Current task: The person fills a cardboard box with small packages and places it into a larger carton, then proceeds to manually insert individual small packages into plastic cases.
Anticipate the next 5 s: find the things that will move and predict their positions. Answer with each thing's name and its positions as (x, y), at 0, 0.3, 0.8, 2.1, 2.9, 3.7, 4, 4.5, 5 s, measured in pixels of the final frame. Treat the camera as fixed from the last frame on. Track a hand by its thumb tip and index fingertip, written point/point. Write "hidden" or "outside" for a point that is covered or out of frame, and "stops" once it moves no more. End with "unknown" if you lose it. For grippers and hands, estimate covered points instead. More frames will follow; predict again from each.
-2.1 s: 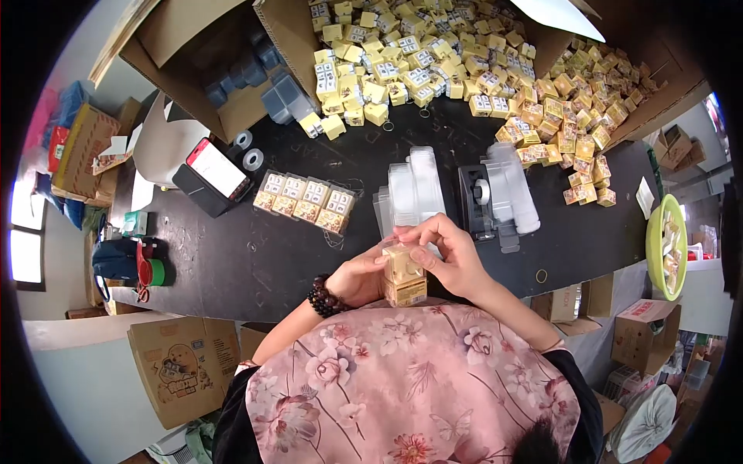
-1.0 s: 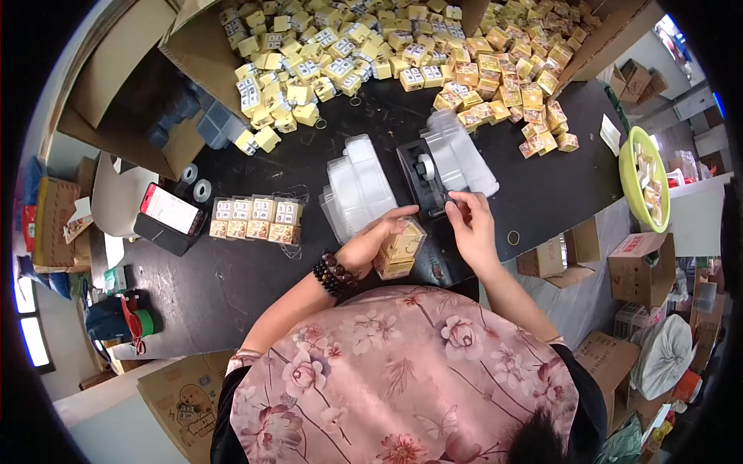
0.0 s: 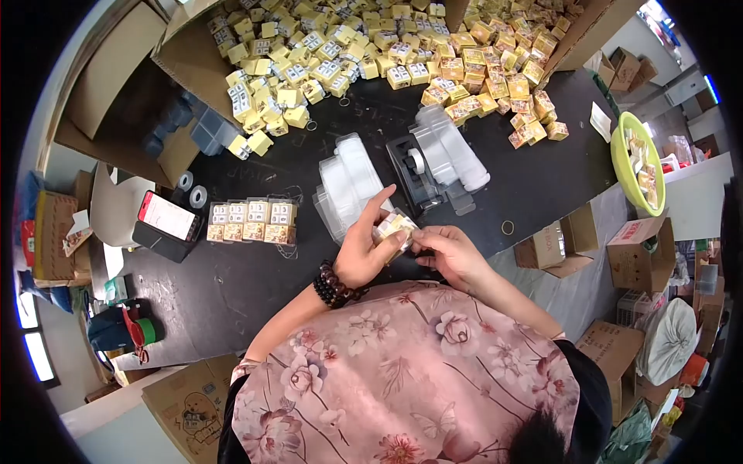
clear case filled with yellow packages: (395, 232) (377, 260) (220, 264) stops
clear plastic case: hidden hidden (358, 186) (351, 239) (338, 192) (329, 214) (321, 215) (332, 235) (333, 243)
small orange printed box: (518, 138) (518, 138) (518, 138) (518, 138) (397, 208) (371, 200) (351, 197) (331, 223) (334, 233)
left hand: (399, 232)/(391, 189) (361, 243)/(381, 223) (230, 267)/(202, 260) (354, 243)/(347, 239) (374, 251)/(338, 178) (337, 239)/(339, 207) (338, 239)/(339, 214) (335, 252)/(316, 208) (336, 247)/(310, 221)
right hand: (417, 233)/(414, 243) (382, 254)/(405, 257) (355, 197)/(368, 155) (364, 257)/(363, 235) (422, 199)/(400, 172) (379, 212)/(365, 180) (365, 208)/(352, 184) (343, 232)/(341, 203) (339, 227)/(340, 219)

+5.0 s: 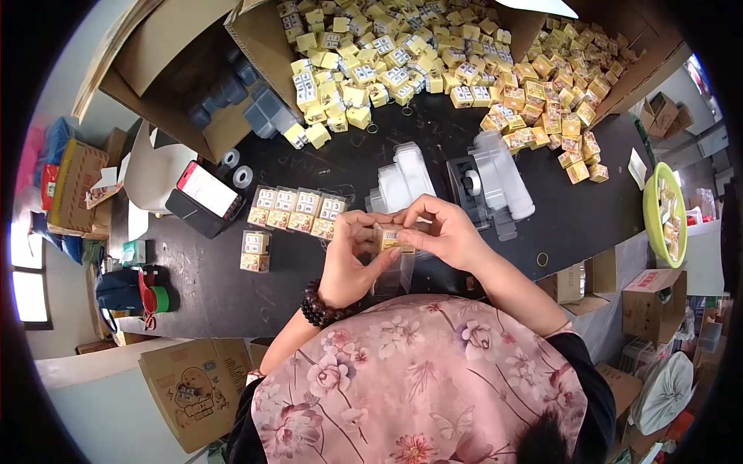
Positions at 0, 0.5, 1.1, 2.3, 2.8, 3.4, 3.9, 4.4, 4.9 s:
clear plastic case: (394, 249) (389, 248) (383, 248) (366, 243) (314, 249) (290, 332) (326, 260) (336, 256) (352, 252)
small orange printed box: (394, 239) (388, 242) (380, 240) (357, 236) (287, 234) (265, 338) (311, 276) (322, 277) (341, 272)
pale yellow cube package: (318, 135) (318, 135) (318, 135) (318, 135) (318, 135) (332, 147) (355, 216) (339, 256) (353, 252)
left hand: (396, 253)/(375, 224) (388, 258)/(371, 219) (383, 257)/(367, 217) (370, 247)/(361, 220) (300, 240)/(293, 227) (280, 343)/(283, 320) (340, 281)/(322, 251) (357, 276)/(335, 243) (374, 276)/(353, 242)
right hand: (403, 235)/(404, 227) (399, 225)/(395, 221) (394, 229)/(391, 224) (378, 237)/(365, 225) (308, 188)/(302, 170) (333, 149)/(326, 138) (357, 225)/(346, 195) (363, 264)/(337, 252) (365, 249)/(361, 235)

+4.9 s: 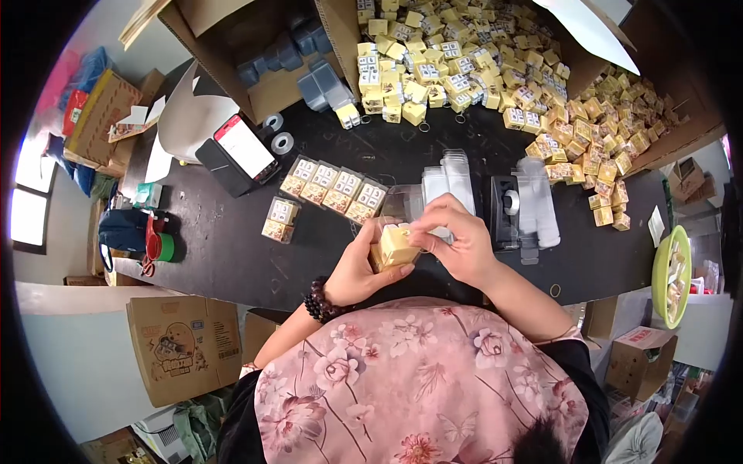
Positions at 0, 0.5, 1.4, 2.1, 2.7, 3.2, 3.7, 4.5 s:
clear plastic case: (395, 242) (406, 243) (418, 284) (433, 286) (470, 269) (479, 264) (476, 253) (306, 228)
small orange printed box: (387, 259) (409, 266) (416, 300) (428, 301) (466, 281) (475, 277) (476, 260) hidden
pale yellow cube package: (398, 242) (409, 242) (420, 276) (438, 278) (479, 260) (487, 257) (477, 248) (308, 222)
left hand: (411, 270)/(397, 232) (413, 268)/(417, 224) (414, 274)/(431, 263) (440, 282)/(449, 265) (490, 238)/(501, 242) (496, 233)/(505, 242) (494, 262)/(496, 224) (335, 238)/(318, 213)
right hand: (412, 241)/(413, 227) (421, 254)/(424, 231) (424, 266)/(434, 261) (456, 272)/(449, 263) (520, 236)/(521, 235) (506, 263)/(503, 265) (499, 260)/(495, 274) (449, 196)/(469, 166)

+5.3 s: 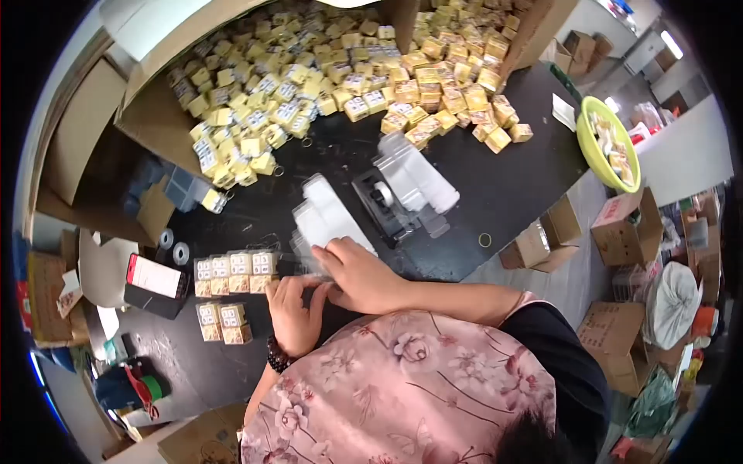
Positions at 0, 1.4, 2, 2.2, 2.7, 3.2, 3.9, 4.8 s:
clear plastic case: (311, 281) (278, 260) (281, 274) (283, 276) (289, 269) (273, 271) (280, 297) (284, 302)
small orange printed box: (497, 139) (318, 285) (327, 247) (329, 246) (318, 247) (285, 258) (284, 293) (284, 295)
left hand: (323, 285)/(315, 286) (312, 296)/(282, 255) (286, 297)/(279, 268) (286, 297)/(281, 270) (288, 298)/(279, 272) (290, 301)/(269, 272) (290, 318)/(266, 278) (289, 315)/(253, 277)
right hand: (333, 290)/(318, 250) (323, 313)/(299, 264) (329, 250)/(318, 224) (331, 248)/(314, 229) (320, 256)/(311, 221) (300, 263)/(293, 237) (289, 296)/(279, 283) (286, 276)/(283, 273)

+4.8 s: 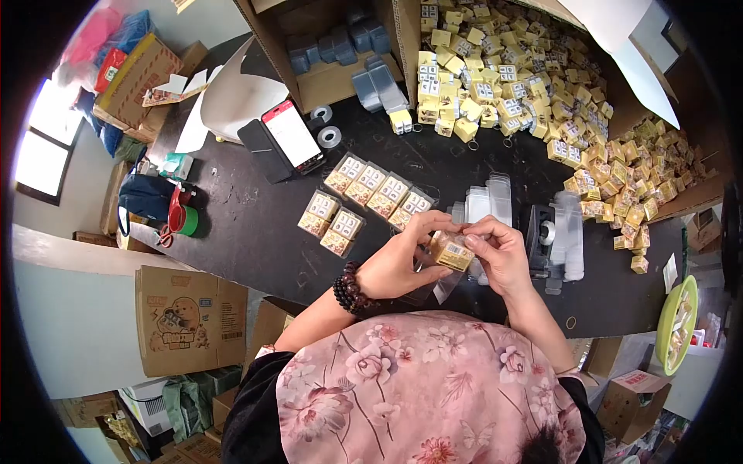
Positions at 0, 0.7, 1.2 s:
clear plastic case: (452, 258) (415, 237) (400, 288)
small orange printed box: (453, 252) (393, 216) (372, 293)
pale yellow cube package: (466, 130) (466, 130) (484, 141)
left hand: (446, 272)/(449, 218) (397, 225)/(383, 216) (375, 309)/(389, 285)
right hand: (468, 239)/(468, 234) (470, 143)/(481, 123) (497, 138)/(487, 135)

